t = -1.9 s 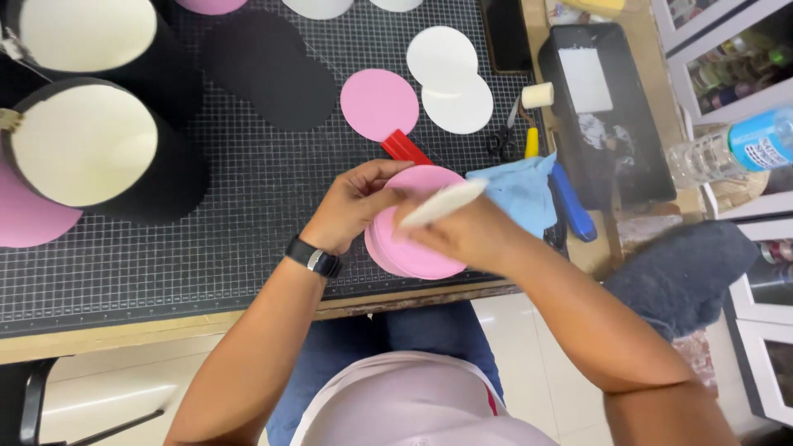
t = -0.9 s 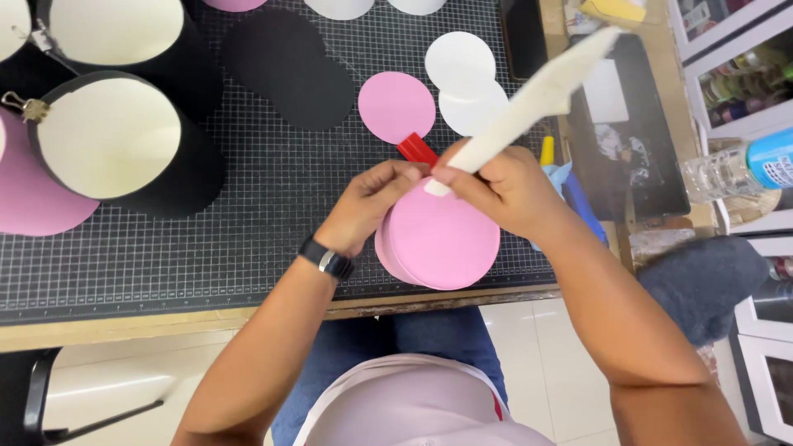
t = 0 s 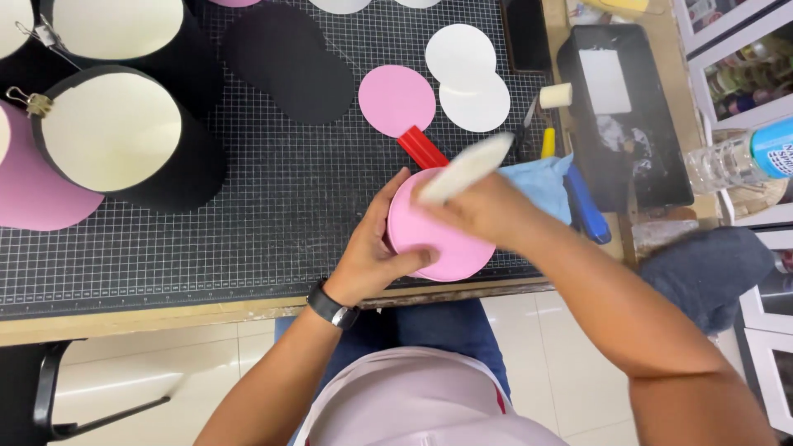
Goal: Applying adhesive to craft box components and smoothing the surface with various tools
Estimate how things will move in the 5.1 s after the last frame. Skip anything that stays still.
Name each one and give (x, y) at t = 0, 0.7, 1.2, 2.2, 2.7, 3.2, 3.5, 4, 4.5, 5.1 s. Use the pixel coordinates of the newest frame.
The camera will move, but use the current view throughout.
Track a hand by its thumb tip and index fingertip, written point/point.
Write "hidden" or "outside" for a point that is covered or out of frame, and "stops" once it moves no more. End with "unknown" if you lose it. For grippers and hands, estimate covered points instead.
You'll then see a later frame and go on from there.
pink round box: (441, 227) (439, 224) (438, 217) (443, 222) (442, 219) (445, 218) (449, 218) stops
white bone folder: (466, 170) (437, 179) (452, 232) (489, 240) (523, 220) (532, 228) (530, 266) (546, 263) (555, 247) (543, 209)
left hand: (430, 258)/(403, 173) (431, 259)/(404, 174) (431, 257)/(392, 165) (442, 287)/(423, 192) (445, 286)/(425, 191) (447, 283)/(427, 189) stops
right hand: (417, 209)/(415, 204) (411, 213)/(412, 207) (433, 226)/(424, 213) (439, 252)/(430, 241) (455, 242)/(449, 235) (463, 254)/(458, 247) (471, 257)/(470, 248) (482, 250)/(477, 237) (495, 249)/(485, 240) (481, 230)/(479, 214)

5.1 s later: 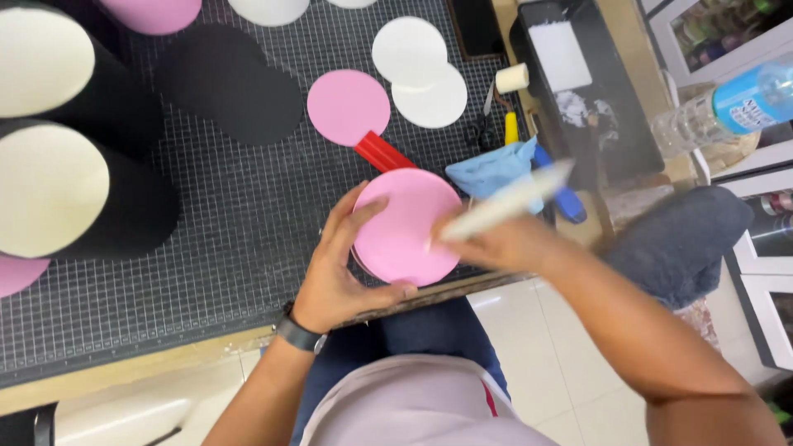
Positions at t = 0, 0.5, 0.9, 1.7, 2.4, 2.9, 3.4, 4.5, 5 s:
pink round box: (408, 228) (406, 225) (407, 229) (402, 232) (401, 226) (402, 230) (404, 236) stops
white bone folder: (506, 203) (482, 171) (463, 149) (392, 116) (432, 225) (445, 148) stops
red plastic scraper: (383, 152) (383, 152) (383, 152) (383, 152) (383, 152) (383, 152) (385, 146) (389, 215) (378, 231)
left hand: (415, 294)/(383, 201) (412, 295)/(383, 201) (412, 295)/(369, 190) (410, 296)/(337, 178) (413, 297)/(341, 179) (412, 303)/(329, 188) (415, 316)/(347, 192) (423, 302)/(317, 189) (419, 302)/(320, 186)
right hand: (444, 234)/(441, 217) (436, 212)/(424, 202) (425, 191)/(414, 186) (377, 183)/(371, 174) (415, 228)/(409, 222) (449, 169)/(487, 178) (379, 163)/(395, 144) (407, 228)/(411, 216) (400, 233)/(404, 223)

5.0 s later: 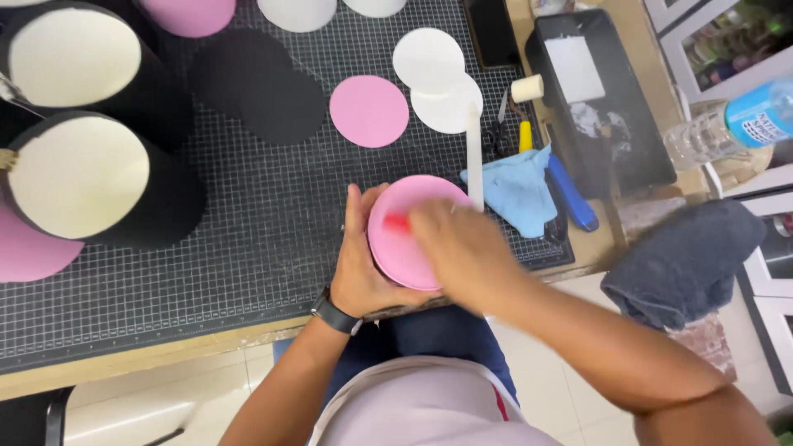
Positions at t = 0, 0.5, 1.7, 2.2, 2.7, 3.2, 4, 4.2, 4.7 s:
pink round box: (421, 233) (411, 213) (411, 213) (418, 215) stops
red plastic scraper: (399, 224) (411, 193) (452, 156) (430, 165) (397, 209) (409, 199) (414, 186) (427, 169) (483, 118)
left hand: (435, 295)/(344, 180) (398, 293)/(332, 151) (416, 286)/(334, 158) (439, 291)/(348, 167) (438, 277)/(357, 148) (436, 284)/(366, 159) (436, 285)/(363, 159) (433, 284)/(361, 158) (428, 284)/(351, 161)
right hand: (418, 229)/(422, 220) (423, 190)/(418, 180) (457, 176)/(461, 150) (442, 180)/(442, 160) (421, 211)/(420, 208) (424, 227)/(424, 213) (431, 216)/(430, 203) (436, 197)/(432, 191) (468, 129)/(484, 111)

